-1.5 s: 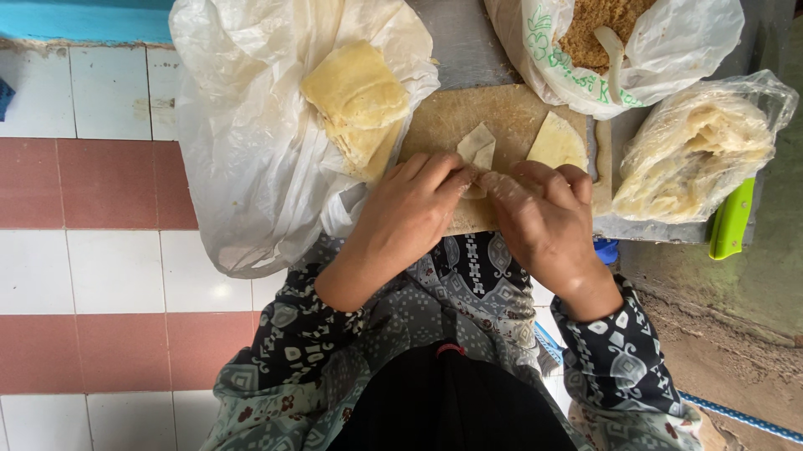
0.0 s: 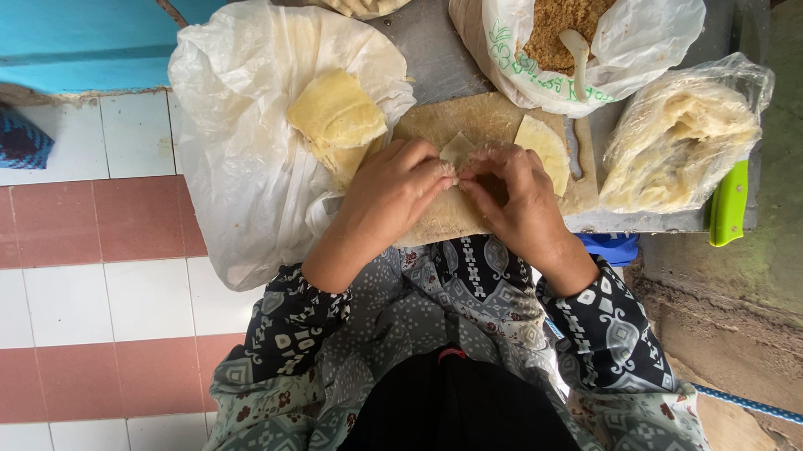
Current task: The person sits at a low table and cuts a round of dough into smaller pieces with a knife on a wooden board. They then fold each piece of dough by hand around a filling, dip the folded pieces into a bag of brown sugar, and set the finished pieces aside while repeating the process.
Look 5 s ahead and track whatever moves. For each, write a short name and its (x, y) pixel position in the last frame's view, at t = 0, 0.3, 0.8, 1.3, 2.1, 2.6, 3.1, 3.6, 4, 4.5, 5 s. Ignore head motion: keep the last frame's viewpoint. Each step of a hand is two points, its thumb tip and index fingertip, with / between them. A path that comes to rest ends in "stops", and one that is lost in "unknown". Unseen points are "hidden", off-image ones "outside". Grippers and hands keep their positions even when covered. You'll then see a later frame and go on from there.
thin pale dough wrapper: (457, 158) (458, 154) (456, 156) (453, 160) (463, 149) (457, 136) (430, 111) hidden hidden hidden hidden
thin pale dough wrapper: (543, 147) (543, 147) (543, 147) (543, 147) (543, 147) (543, 147) (543, 147) (543, 147) (523, 147) (496, 190) (487, 191)
left hand: (449, 183)/(443, 175) (448, 164)/(440, 162) (439, 176)/(435, 164) (436, 194)/(440, 159) (439, 169)/(430, 119) (408, 146)/(392, 77) (273, 205)/(224, 142) (301, 236)/(267, 187) (442, 202)/(441, 190) (429, 194)/(425, 164) (450, 221)/(447, 199)
right hand: (465, 185)/(481, 154) (469, 171)/(483, 131) (466, 180)/(477, 153) (464, 176)/(469, 137) (481, 168)/(485, 108) (482, 151)/(497, 82) (456, 118)/(452, 40) outside (532, 171)/(536, 120) (487, 215)/(496, 172) (487, 198)/(508, 153)

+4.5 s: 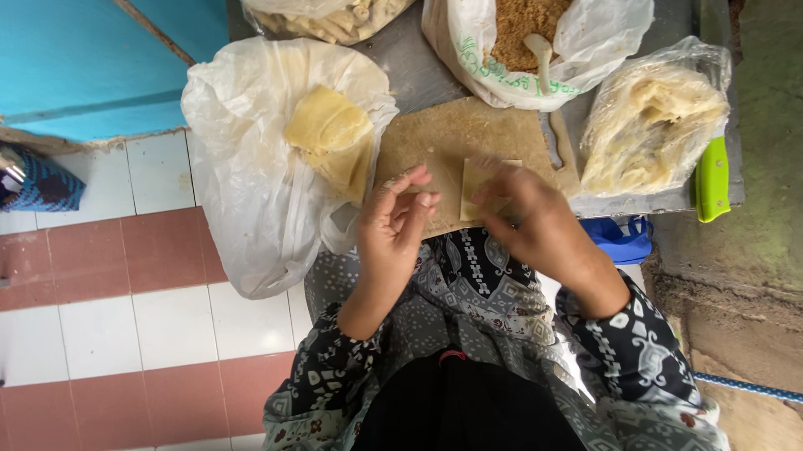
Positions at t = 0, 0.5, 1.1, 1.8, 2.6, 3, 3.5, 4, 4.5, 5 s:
thin pale dough wrapper: (487, 188) (480, 190) (494, 180) (455, 173) (468, 173) (445, 199) stops
thin pale dough wrapper: hidden hidden (394, 201) (310, 127) (317, 138) stops
white plastic spoon: (543, 59) (543, 59) (543, 59) (543, 59) (543, 59) (543, 59) (543, 59) (543, 59) (556, 32) (550, 29)
left hand: (425, 198)/(419, 171) (446, 222)/(442, 201) (369, 210)/(377, 202) (347, 169)/(332, 130) (467, 189)/(456, 175) (433, 206)/(418, 166) (425, 201)/(414, 189) (430, 201)/(419, 199) (423, 208)/(414, 191) (423, 208)/(411, 210)
right hand: (481, 213)/(484, 170) (481, 197)/(495, 152) (528, 160)/(537, 120) (491, 232)/(477, 202) (598, 223)/(591, 199) (530, 197)/(502, 182) (504, 205)/(463, 162) (540, 141)/(530, 98) (574, 37)/(569, 28) (603, 5)/(582, 14)

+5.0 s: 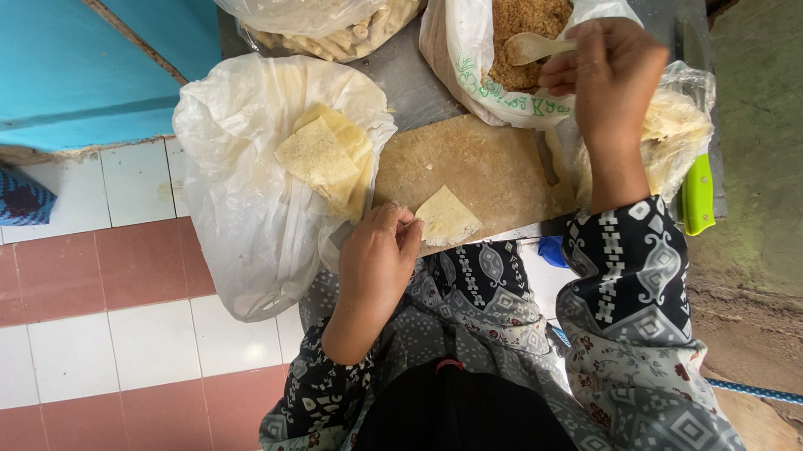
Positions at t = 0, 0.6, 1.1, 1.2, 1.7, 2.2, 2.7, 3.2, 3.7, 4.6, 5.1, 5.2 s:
thin pale dough wrapper: (445, 217) (451, 201) (456, 189) (453, 191) (457, 189) (462, 190) (462, 189) (463, 188) (454, 191) stops
white plastic spoon: (542, 48) (549, 57) (550, 59) (542, 59) (551, 91) (483, 199) (471, 202) (515, 53) (517, 61) stops
left hand: (419, 222)/(407, 224) (468, 199)/(464, 203) (427, 199)/(425, 197) (425, 201)/(425, 199) (429, 200)/(427, 194) (436, 205)/(428, 189) (435, 203)/(426, 179) (449, 204)/(448, 182) (446, 210)/(442, 198) (452, 208)/(448, 185) (450, 213)/(451, 195) (450, 215)/(453, 196)
right hand: (591, 26)/(571, 34) (598, 37)/(579, 47) (599, 45)/(580, 52) (586, 42)/(569, 46) (621, 74)/(595, 84) (526, 206)/(523, 199) (500, 234)/(500, 225) (537, 83)/(535, 60) (478, 187)/(484, 179) (472, 195)/(480, 184) (491, 218)/(471, 195) (489, 223)/(471, 203)

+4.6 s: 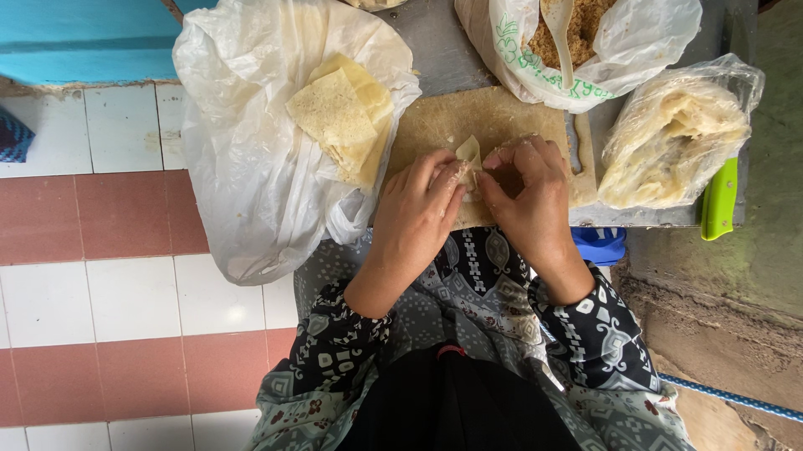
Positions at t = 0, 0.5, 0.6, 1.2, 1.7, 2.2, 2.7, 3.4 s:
left hand: (462, 188)/(461, 163) (460, 193)/(463, 174) (459, 195)/(465, 175) (459, 190)/(461, 176) (460, 178)/(452, 172) (449, 173)/(443, 165) (451, 185)/(446, 166) (444, 174)/(444, 155)
right hand: (483, 177)/(494, 166) (501, 203)/(483, 176) (498, 208)/(482, 185) (479, 178)/(489, 172) (472, 181)/(477, 168) (466, 179)/(471, 168) (463, 187)/(466, 166) (465, 173)/(474, 156)

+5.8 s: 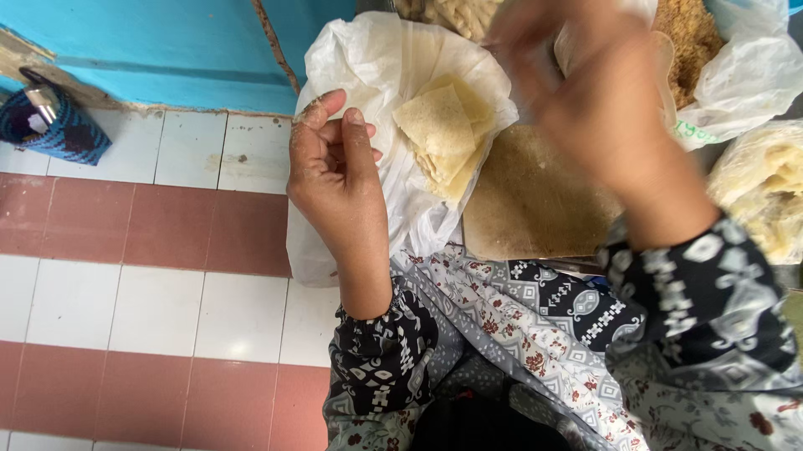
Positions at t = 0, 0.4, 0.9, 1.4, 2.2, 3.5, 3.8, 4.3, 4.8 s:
thin pale dough wrapper: (434, 125) (434, 125) (477, 118) (567, 198) (552, 222) (557, 244) (553, 244) (548, 249) (564, 256)
left hand: (356, 113)/(345, 98) (386, 124)/(394, 126) (442, 127)/(440, 109) (529, 182)/(528, 175) (533, 196)/(531, 169) (534, 268)/(538, 254) (514, 261)/(524, 255) (529, 262)/(534, 256) (541, 270)/(539, 259)
right hand: (511, 50)/(509, 29) (442, 106)/(457, 24) (507, 102)/(537, 38) (590, 200)/(634, 135) (547, 245)/(567, 219) (572, 256)/(573, 239) (539, 276)/(560, 258) (566, 276)/(563, 261) (572, 267)/(582, 259)

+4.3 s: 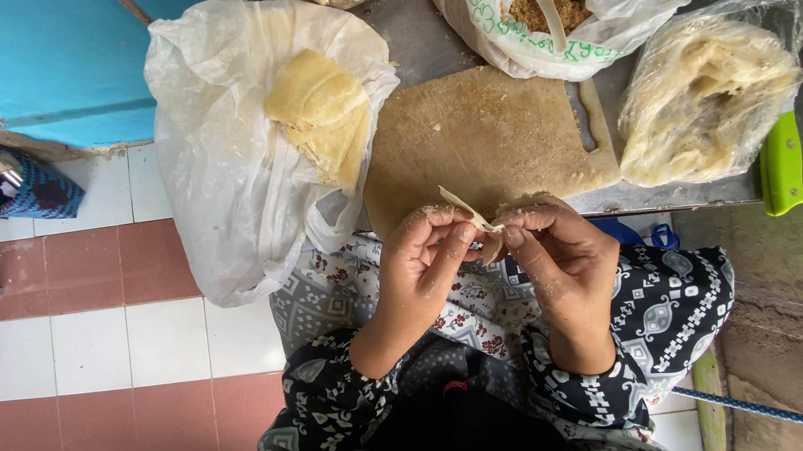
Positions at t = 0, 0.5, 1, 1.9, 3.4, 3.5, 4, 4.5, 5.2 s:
thin pale dough wrapper: (472, 213) (488, 217) (496, 215) (542, 162) (475, 156) stops
torn pale dough wrapper: hidden hidden hidden (287, 127) (402, 232) (403, 240) (514, 179) (478, 186) (475, 166)
left hand: (465, 229)/(473, 221) (478, 235)/(472, 224) (479, 233)/(473, 222) (280, 117)/(244, 89) (394, 223)/(393, 203) (381, 231)/(383, 217) (325, 180)/(321, 144) (457, 189)/(459, 182) (440, 162)/(438, 149)
right hand: (508, 235)/(501, 220) (514, 224)/(522, 213) (508, 222)/(517, 203) (582, 166)/(588, 123) (425, 216)/(415, 193) (431, 223)/(421, 210) (522, 171)/(521, 159) (493, 170)/(489, 161) (690, 147)/(676, 113)

